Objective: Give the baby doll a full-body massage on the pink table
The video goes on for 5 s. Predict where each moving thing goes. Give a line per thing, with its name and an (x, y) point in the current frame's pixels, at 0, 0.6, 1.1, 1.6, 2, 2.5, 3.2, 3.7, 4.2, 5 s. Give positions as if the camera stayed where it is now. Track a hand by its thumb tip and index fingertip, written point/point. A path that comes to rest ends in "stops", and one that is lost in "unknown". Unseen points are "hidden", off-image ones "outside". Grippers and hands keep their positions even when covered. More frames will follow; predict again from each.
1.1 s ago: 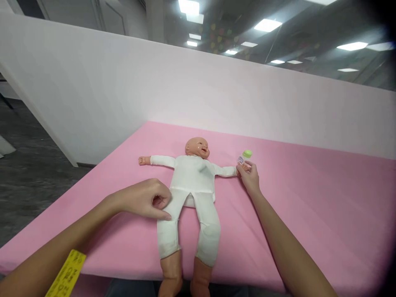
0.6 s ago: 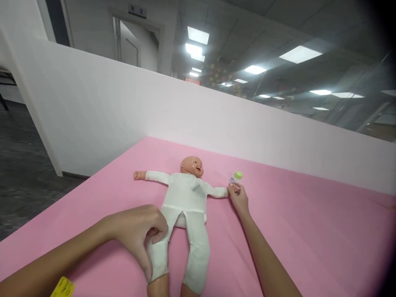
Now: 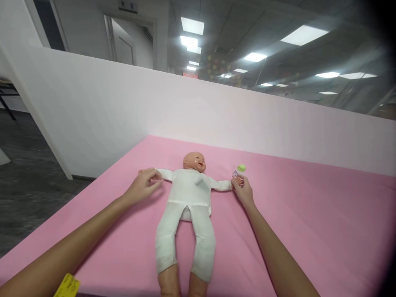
left hand: (162, 181)/(159, 182) (155, 179)/(153, 169) (154, 176)/(155, 169) (160, 175)/(162, 167) (166, 196)/(172, 187) (168, 180)/(169, 175) (175, 161)/(174, 162) (173, 164)/(169, 168) (169, 168)/(166, 160) (173, 165)/(170, 159)
right hand: (232, 179)/(236, 176) (235, 178)/(237, 172) (233, 201)/(229, 193) (237, 185)/(239, 175) (214, 204)/(212, 197) (217, 189)/(218, 178) (215, 172)/(221, 167) (219, 176)/(221, 175) (218, 179)/(224, 170) (222, 174)/(228, 168)

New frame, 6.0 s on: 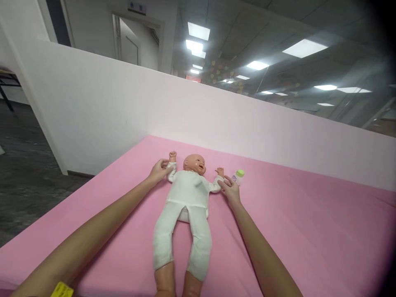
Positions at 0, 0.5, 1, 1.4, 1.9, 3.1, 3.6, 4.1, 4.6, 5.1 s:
left hand: (174, 167)/(171, 162) (166, 191)/(168, 185) (172, 172)/(173, 165) (172, 166)/(170, 166) (174, 166)/(169, 173) (173, 173)/(172, 172) (171, 169)/(169, 170) (170, 170)/(168, 173) (174, 177)/(177, 171) (170, 187)/(175, 184)
right hand: (219, 180)/(223, 176) (218, 201)/(213, 194) (220, 182)/(220, 175) (221, 179)/(223, 178) (219, 181)/(222, 181) (217, 187)/(217, 176) (220, 181)/(218, 180) (220, 182)/(219, 182) (220, 192)/(220, 182) (216, 205)/(212, 196)

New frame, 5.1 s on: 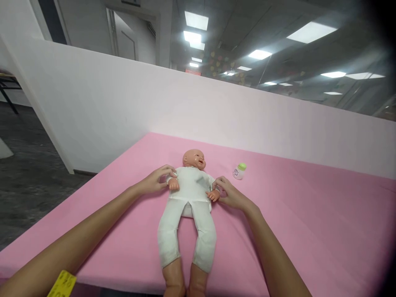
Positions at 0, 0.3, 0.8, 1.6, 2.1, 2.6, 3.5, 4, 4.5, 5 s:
left hand: (170, 182)/(176, 179) (173, 180)/(178, 172) (170, 166)/(163, 162) (173, 168)/(171, 160) (167, 183)/(175, 179) (169, 188)/(176, 182) (176, 163)/(175, 159) (178, 165)/(173, 161) (174, 172)/(173, 166) (165, 185)/(170, 183)
right hand: (217, 198)/(213, 190) (215, 196)/(214, 186) (221, 175)/(222, 168) (221, 179)/(223, 167) (216, 199)/(215, 192) (216, 204)/(212, 196) (222, 169)/(225, 169) (218, 176)/(220, 172) (220, 185)/(220, 175) (217, 207)/(212, 193)

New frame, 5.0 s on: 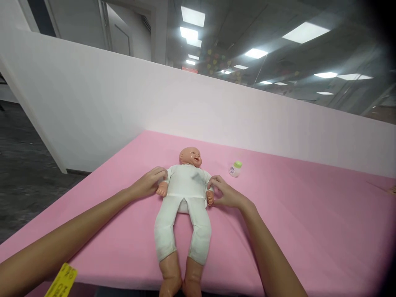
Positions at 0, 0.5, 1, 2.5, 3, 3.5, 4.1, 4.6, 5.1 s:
left hand: (161, 184)/(166, 182) (171, 163)/(170, 161) (171, 164)/(168, 166) (172, 165)/(173, 161) (171, 164)/(169, 163) (168, 167)/(167, 160) (163, 181)/(167, 178) (173, 163)/(170, 164) (173, 158)/(169, 163)
right hand: (213, 204)/(208, 191) (217, 169)/(213, 166) (216, 171)/(215, 176) (214, 174)/(212, 165) (213, 173)/(213, 175) (216, 176)/(216, 170) (213, 192)/(212, 185) (214, 171)/(212, 173) (214, 171)/(214, 173)

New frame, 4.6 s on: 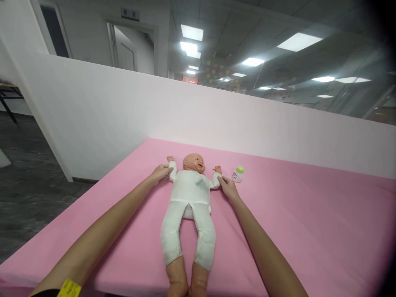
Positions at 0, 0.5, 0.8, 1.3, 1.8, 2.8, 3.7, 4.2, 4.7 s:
left hand: (177, 170)/(175, 171) (177, 165)/(174, 169) (176, 174)/(176, 169) (174, 178)/(175, 172) (174, 168)/(170, 166) (172, 169)/(166, 165) (162, 170)/(158, 169) (158, 177)/(154, 184) (156, 232)/(174, 225)
right hand: (217, 177)/(215, 179) (217, 177)/(217, 179) (218, 182)/(220, 174) (215, 188)/(213, 182) (219, 178)/(218, 177) (220, 179)/(226, 174) (226, 178)/(229, 176) (225, 179)/(228, 175) (226, 177)/(227, 173)

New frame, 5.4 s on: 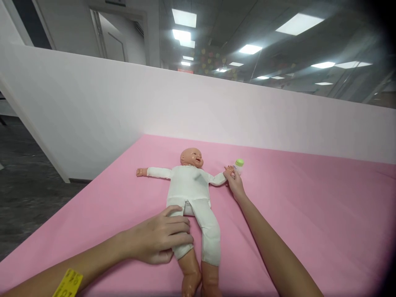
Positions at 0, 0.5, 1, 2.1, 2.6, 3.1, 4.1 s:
left hand: (175, 245)/(193, 247) (168, 260)/(186, 251) (171, 241)/(181, 235) (181, 198)/(185, 186) (166, 235)/(180, 228) unknown
right hand: (224, 172)/(226, 167) (224, 172)/(226, 167) (224, 172)/(227, 165) (202, 191)/(198, 179) (226, 168)/(224, 163) (232, 169)/(230, 165) (215, 175)/(217, 165)

